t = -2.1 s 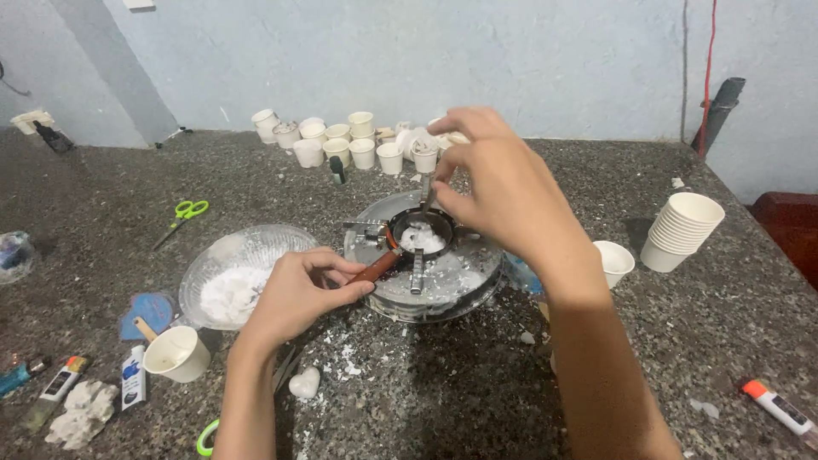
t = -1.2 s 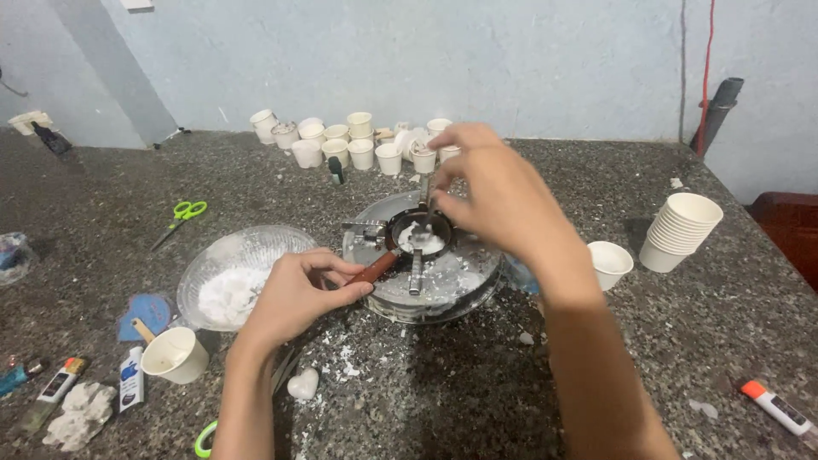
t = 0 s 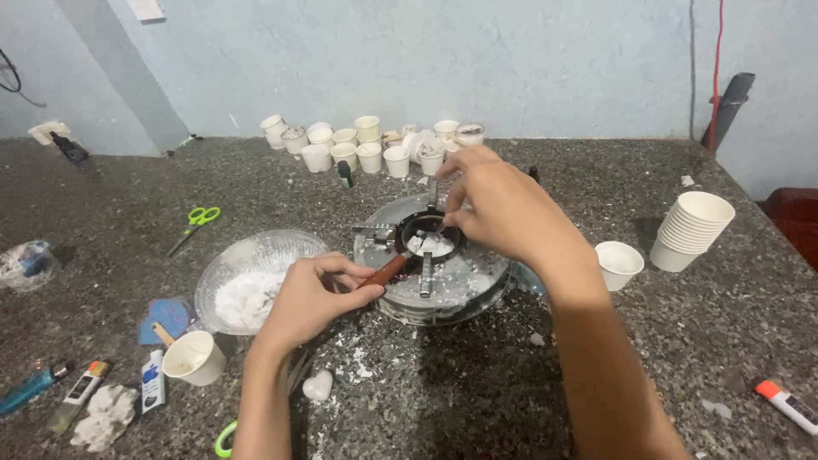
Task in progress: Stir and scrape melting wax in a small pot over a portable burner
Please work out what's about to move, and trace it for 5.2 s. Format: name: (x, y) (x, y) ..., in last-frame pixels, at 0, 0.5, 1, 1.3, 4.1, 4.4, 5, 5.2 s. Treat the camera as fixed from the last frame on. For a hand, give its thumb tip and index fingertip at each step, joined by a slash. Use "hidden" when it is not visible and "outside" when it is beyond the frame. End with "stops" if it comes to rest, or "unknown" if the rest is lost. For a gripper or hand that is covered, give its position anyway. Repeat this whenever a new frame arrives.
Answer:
small metal spoon: (437, 231) (450, 225) (444, 228) (445, 224) hidden (462, 254) stops

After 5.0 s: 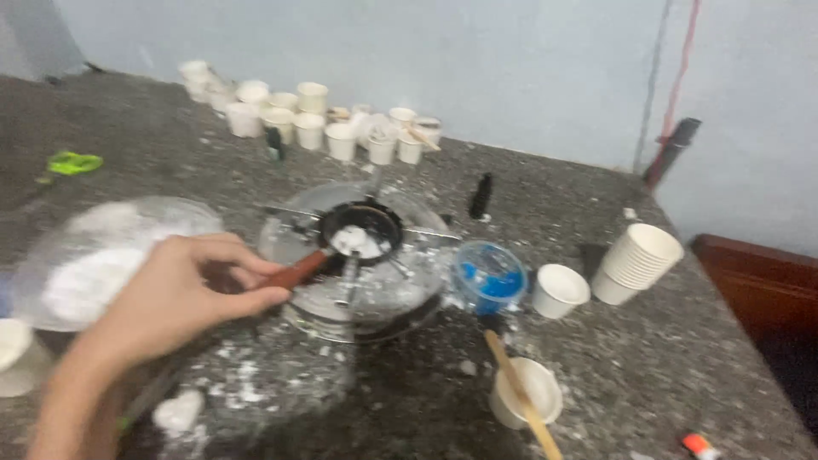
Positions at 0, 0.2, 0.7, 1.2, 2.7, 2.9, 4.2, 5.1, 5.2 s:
small metal spoon: (395, 263) (395, 263) (395, 263) (401, 274) (362, 228) (355, 234) (367, 239) (376, 236) (376, 243)
left hand: (286, 299)/(286, 283) (275, 305)/(278, 288) (276, 310)/(281, 291) (272, 316)/(272, 288) (277, 311)/(279, 291) stops
right hand: (134, 287)/(146, 207) (179, 259)/(178, 195) (378, 256)/(393, 238) (427, 281)/(433, 289) (380, 210)/(380, 221) (359, 225)/(363, 240) (380, 215)/(377, 219) (388, 231)/(383, 232) (394, 242)/(386, 246)

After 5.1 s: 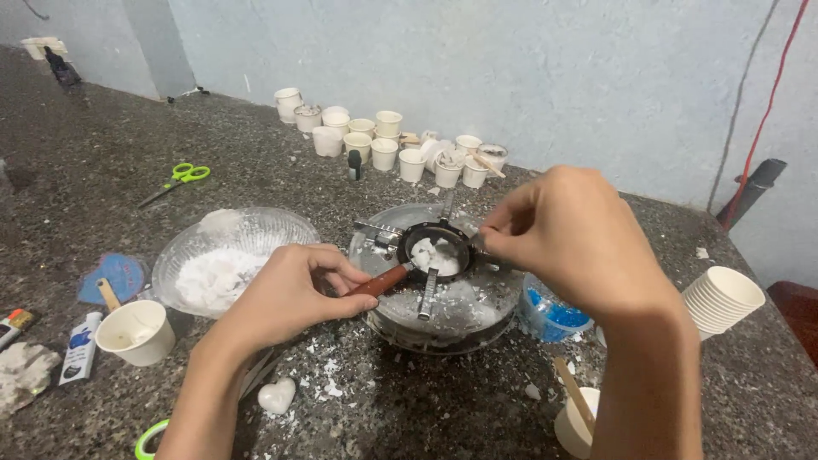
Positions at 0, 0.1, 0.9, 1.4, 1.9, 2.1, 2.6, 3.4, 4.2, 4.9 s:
small metal spoon: (472, 248) (471, 254) (455, 256) (459, 254) (471, 248) (466, 250) (457, 262) (462, 247) (446, 257) (443, 259)
right hand: (485, 245)/(479, 245) (489, 254)/(481, 258) (472, 248)/(463, 254) (482, 256)/(470, 264) (496, 239)/(491, 249) (490, 236)/(481, 240) (470, 246)/(461, 257) (473, 237)/(463, 237) (448, 245)/(445, 252) (455, 245)/(451, 248)

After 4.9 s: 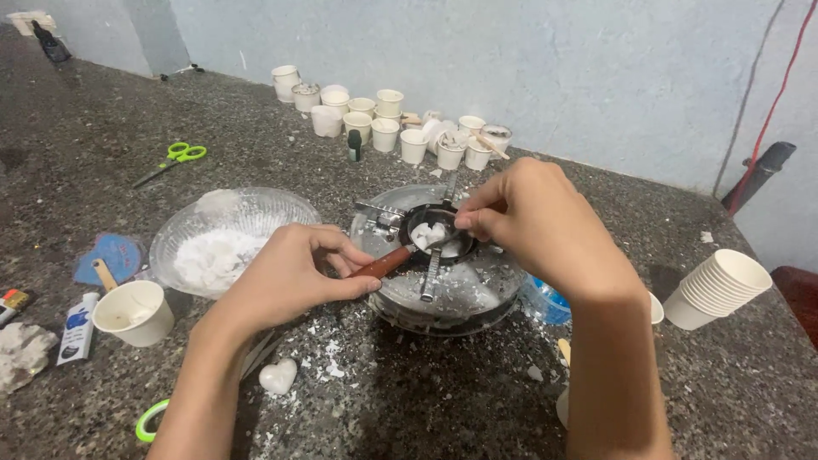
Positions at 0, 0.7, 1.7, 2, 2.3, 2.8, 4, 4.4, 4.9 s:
small metal spoon: (447, 239) (456, 233) (454, 219) (458, 217) (461, 223) (466, 214) (473, 218) (469, 216) (465, 231)
right hand: (460, 225)/(456, 228) (465, 214)/(461, 219) (461, 197)/(459, 201) (465, 191)/(464, 194) (463, 193)/(460, 206) (471, 185)/(470, 196) (486, 181)/(488, 194) (486, 188)/(487, 194) (473, 203)/(478, 211)

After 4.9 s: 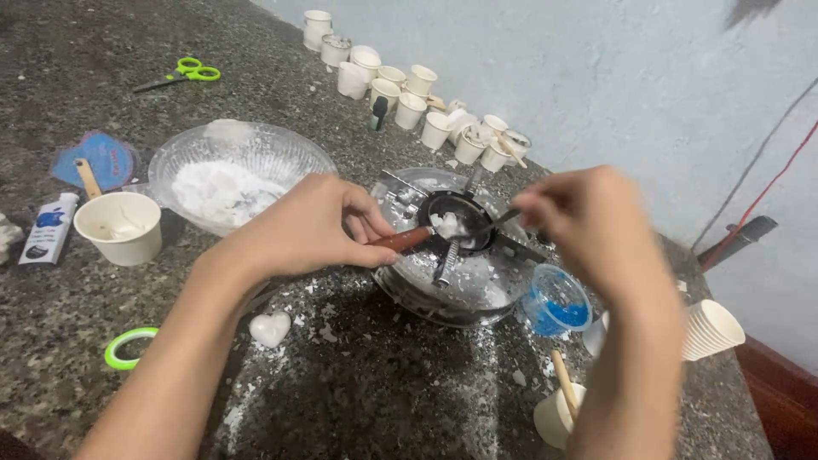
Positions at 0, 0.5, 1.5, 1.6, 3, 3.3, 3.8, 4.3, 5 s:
small metal spoon: (495, 224) (494, 214) (509, 210) (488, 220) (490, 213) (501, 225) (493, 205) stops
right hand: (512, 197)/(512, 207) (525, 197)/(510, 210) (533, 191)/(527, 201) (506, 201)/(501, 211) (514, 194)/(507, 199) (523, 200)/(517, 209) (518, 192)/(514, 196) (525, 196)/(519, 196) (518, 185)/(511, 188)

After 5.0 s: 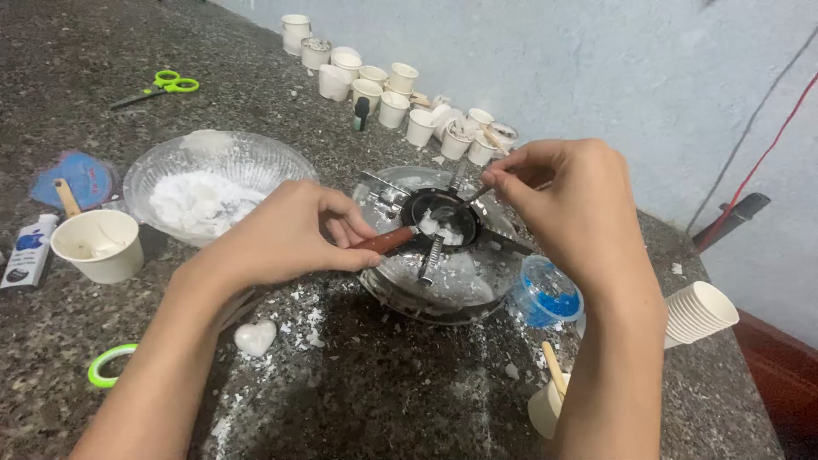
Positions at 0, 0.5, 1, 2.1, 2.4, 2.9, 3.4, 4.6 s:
small metal spoon: (472, 199) (454, 211) (469, 209) (467, 216) (473, 213) (479, 203) (476, 192) (448, 211)
right hand: (494, 178)/(487, 182) (457, 175)/(465, 210) (476, 169)/(469, 197) (471, 183)/(475, 216) (482, 176)/(481, 204) (488, 169)/(475, 186) (487, 161)/(474, 182) (462, 182)/(455, 214)

